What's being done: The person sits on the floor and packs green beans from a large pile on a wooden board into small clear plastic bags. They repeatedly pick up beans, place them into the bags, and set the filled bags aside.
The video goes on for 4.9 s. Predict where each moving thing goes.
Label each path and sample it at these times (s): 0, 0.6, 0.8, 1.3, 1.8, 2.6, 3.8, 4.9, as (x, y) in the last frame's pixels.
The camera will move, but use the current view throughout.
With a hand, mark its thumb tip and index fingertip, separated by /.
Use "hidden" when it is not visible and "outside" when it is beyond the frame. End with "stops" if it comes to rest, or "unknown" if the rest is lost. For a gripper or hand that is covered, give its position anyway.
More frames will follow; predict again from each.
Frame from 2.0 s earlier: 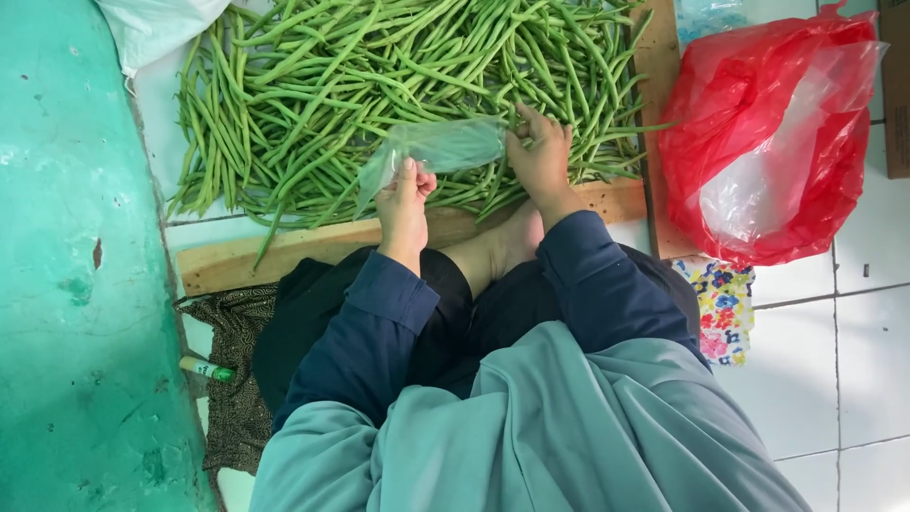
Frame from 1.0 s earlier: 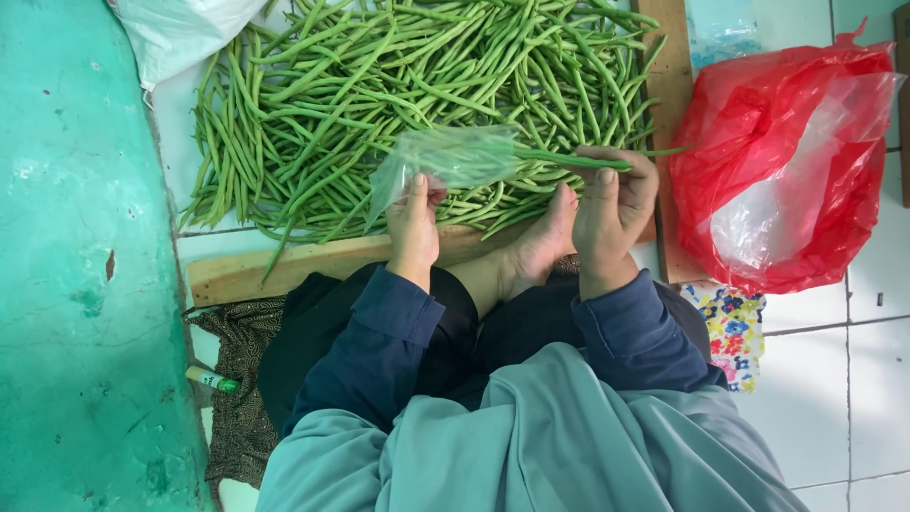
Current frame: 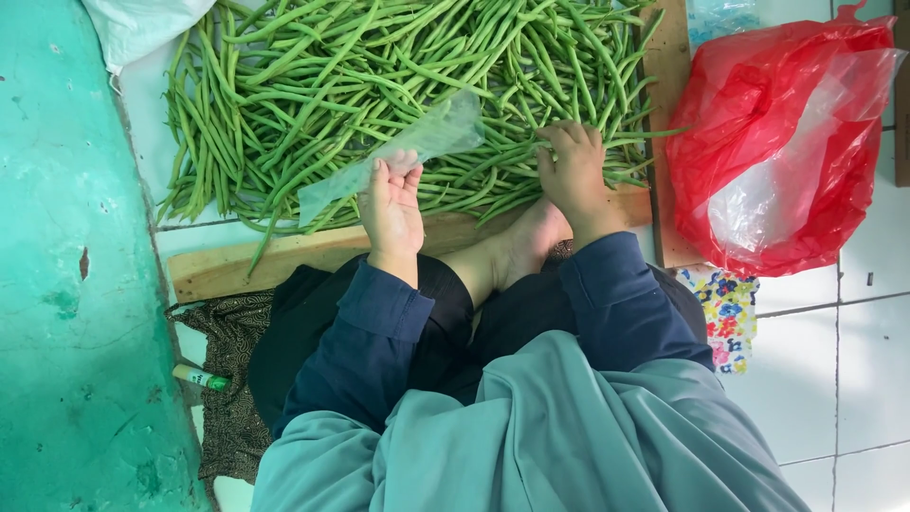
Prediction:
small clear plastic bag: (398, 154) (398, 149) (402, 149) (399, 148) (386, 145) (384, 151) (460, 174) (445, 171)
green bean: hidden hidden hidden hidden (561, 97) (531, 120) (479, 158) hidden
left hand: (378, 161)/(396, 154) (378, 160)/(393, 147) (382, 161)/(395, 149) (377, 163)/(391, 155) (361, 162)/(377, 162) (369, 159)/(381, 146) (461, 195)/(457, 187) (425, 168)/(445, 159)
right hand: (542, 149)/(540, 132) (522, 187)/(529, 184) (536, 162)/(538, 143) (536, 167)/(531, 153) (623, 115)/(624, 105) (591, 126)/(590, 115) (503, 170)/(542, 169) (514, 171)/(513, 165)

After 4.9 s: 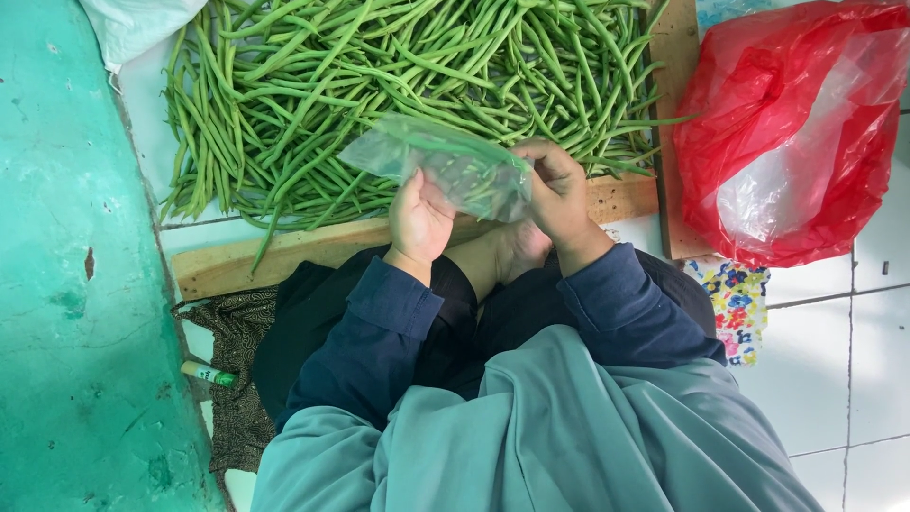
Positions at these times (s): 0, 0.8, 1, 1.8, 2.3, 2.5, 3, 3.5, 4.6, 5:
small clear plastic bag: (441, 165) (370, 147) (368, 147) (339, 142) (373, 146) (386, 148) (400, 152) (369, 147) (395, 148) (402, 153)
green bean: hidden hidden hidden (501, 119) (439, 165) (439, 159) (427, 171) hidden hidden hidden
left hand: (421, 161)/(441, 152) (347, 162)/(351, 132) (344, 163)/(347, 131) (309, 168)/(309, 139) (347, 162)/(353, 133) (359, 161)/(369, 136) (396, 167)/(410, 144) (366, 151)/(370, 153) (387, 162)/(397, 147) (387, 162)/(403, 148)
right hand: (511, 164)/(511, 157) (537, 150)/(539, 133) (528, 153)/(536, 140) (552, 138)/(549, 129) (492, 178)/(489, 168) (494, 182)/(497, 173) (474, 196)/(473, 201) (491, 188)/(491, 161) (475, 204)/(472, 200) (470, 210)/(475, 207)

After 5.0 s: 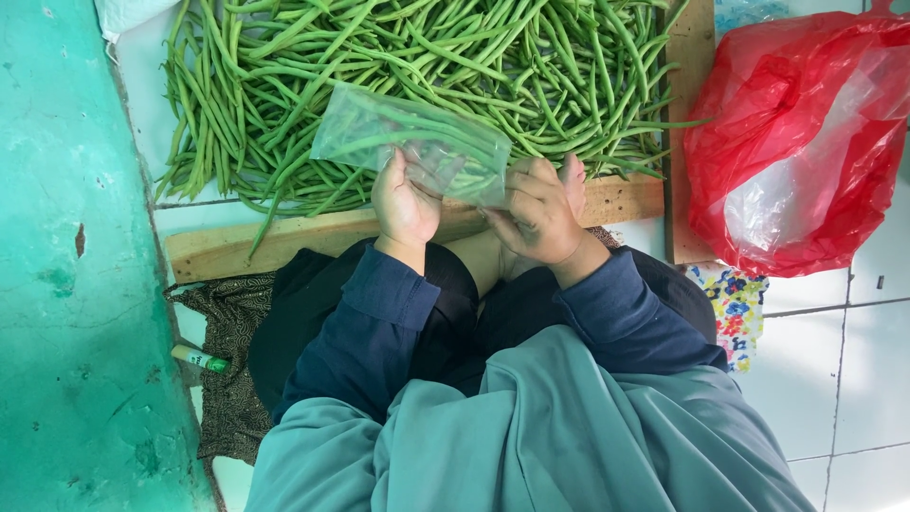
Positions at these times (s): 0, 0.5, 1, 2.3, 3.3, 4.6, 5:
small clear plastic bag: (412, 142) (379, 136) (372, 136) (360, 136) (429, 141) (370, 133) (365, 132)
green bean: hidden hidden hidden (535, 93) (447, 137) hidden hidden
left hand: (394, 151)/(412, 137) (348, 144)/(366, 139) (340, 147)/(357, 132) (335, 153)/(343, 130) (428, 153)/(447, 148) (347, 148)/(360, 134) (342, 151)/(351, 139)
right hand: (481, 205)/(486, 202) (562, 131)/(566, 120) (523, 171)/(521, 156) (603, 118)/(603, 117) (487, 184)/(490, 174) (512, 154)/(515, 143) (521, 175)/(531, 176)

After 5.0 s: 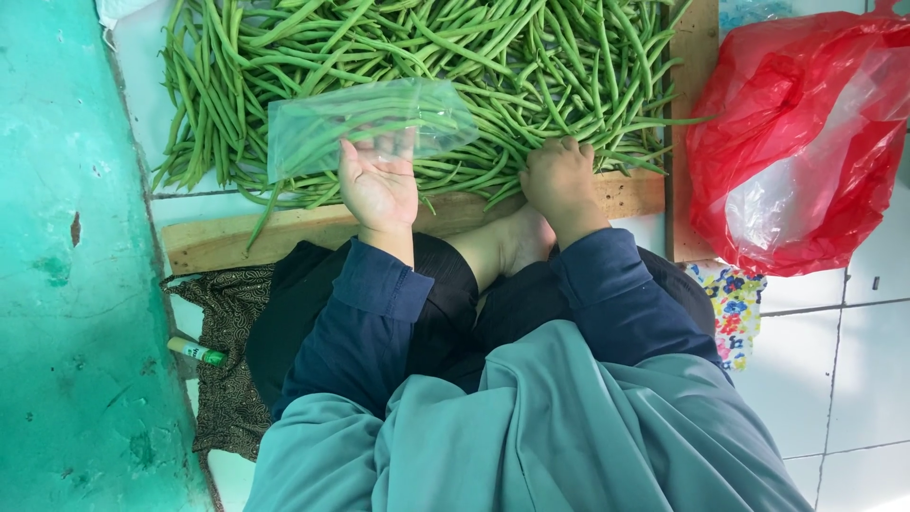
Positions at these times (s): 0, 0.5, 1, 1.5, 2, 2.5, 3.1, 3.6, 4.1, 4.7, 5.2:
small clear plastic bag: (370, 125) (367, 126) (371, 124) (394, 126) (404, 125) (425, 127) (391, 127) (383, 128) (381, 128) (369, 125) (377, 125)
green bean: hidden (548, 118) (570, 129) (499, 141) (487, 144) (454, 141) hidden hidden hidden hidden hidden
green bean: hidden hidden hidden hidden hidden hidden hidden hidden hidden (590, 92) (551, 118)
left hand: (345, 144)/(355, 132) (345, 147)/(355, 126) (348, 146)/(358, 124) (364, 138)/(391, 146) (379, 138)/(402, 143) (410, 137)/(431, 141) (372, 145)/(389, 134) (363, 146)/(378, 136) (360, 147)/(375, 138) (340, 143)/(367, 153) (354, 146)/(370, 137)
right hand: (524, 172)/(535, 173) (618, 110)/(626, 105) (664, 108)/(668, 101) (573, 138)/(577, 127) (563, 145)/(568, 133) (517, 162)/(530, 155) (547, 133)/(550, 124) (513, 164)/(517, 144) (513, 143)/(514, 137) (711, 110)/(701, 109) (655, 115)/(645, 115)

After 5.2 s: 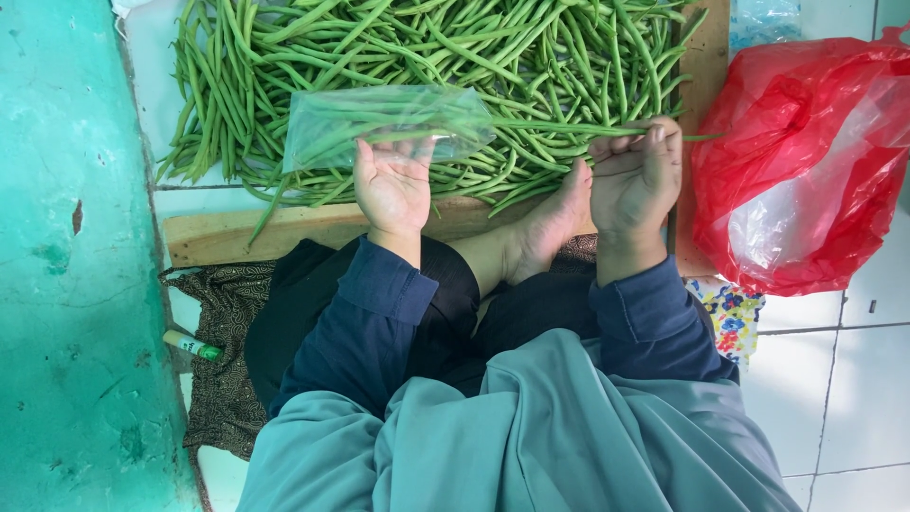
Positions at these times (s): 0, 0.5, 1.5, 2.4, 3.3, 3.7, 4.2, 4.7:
small clear plastic bag: (387, 125) (404, 123) (433, 135) (388, 127) (381, 126) stops
green bean: (562, 127) (480, 144) hidden hidden hidden hidden hidden hidden
left hand: (363, 145)/(380, 136) (379, 143)/(399, 147) (419, 144)/(442, 138) (362, 145)/(379, 134) (358, 140)/(374, 138) (354, 142)/(370, 137) (353, 140)/(370, 141) (347, 142)/(368, 147)
right hand: (665, 129)/(656, 129) (569, 152)/(554, 146) (500, 193)/(502, 162) (492, 173)/(501, 151) (570, 130)/(576, 122) (540, 146)/(544, 136) (520, 164)/(520, 147) (532, 141)/(533, 132)

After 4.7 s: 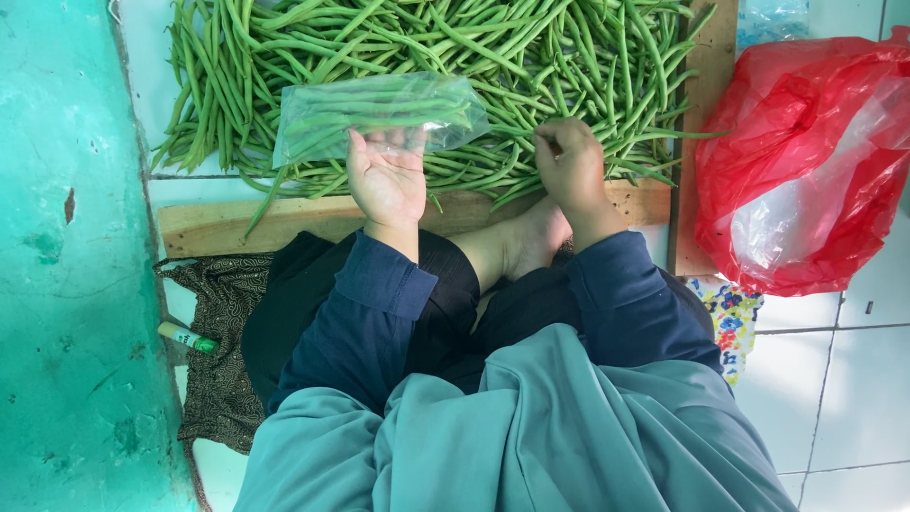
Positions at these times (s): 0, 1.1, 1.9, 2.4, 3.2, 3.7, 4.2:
small clear plastic bag: (378, 117) (378, 118) (406, 116) (410, 133) (440, 258) (489, 380) (486, 358)
green bean: (505, 129) (594, 122) (459, 158) (449, 173) (470, 289) (493, 377) (492, 354)
left hand: (348, 134)/(369, 140) (347, 133)/(375, 137) (386, 135)/(401, 163) (388, 140)/(405, 138) (413, 253)/(445, 230) (441, 356)/(491, 338) (443, 338)/(486, 319)
right hand: (535, 136)/(536, 126) (724, 103)/(700, 107) (537, 145)/(527, 152) (525, 180)/(529, 168) (527, 338)/(531, 321) (602, 432)/(612, 450) (589, 397)/(622, 391)

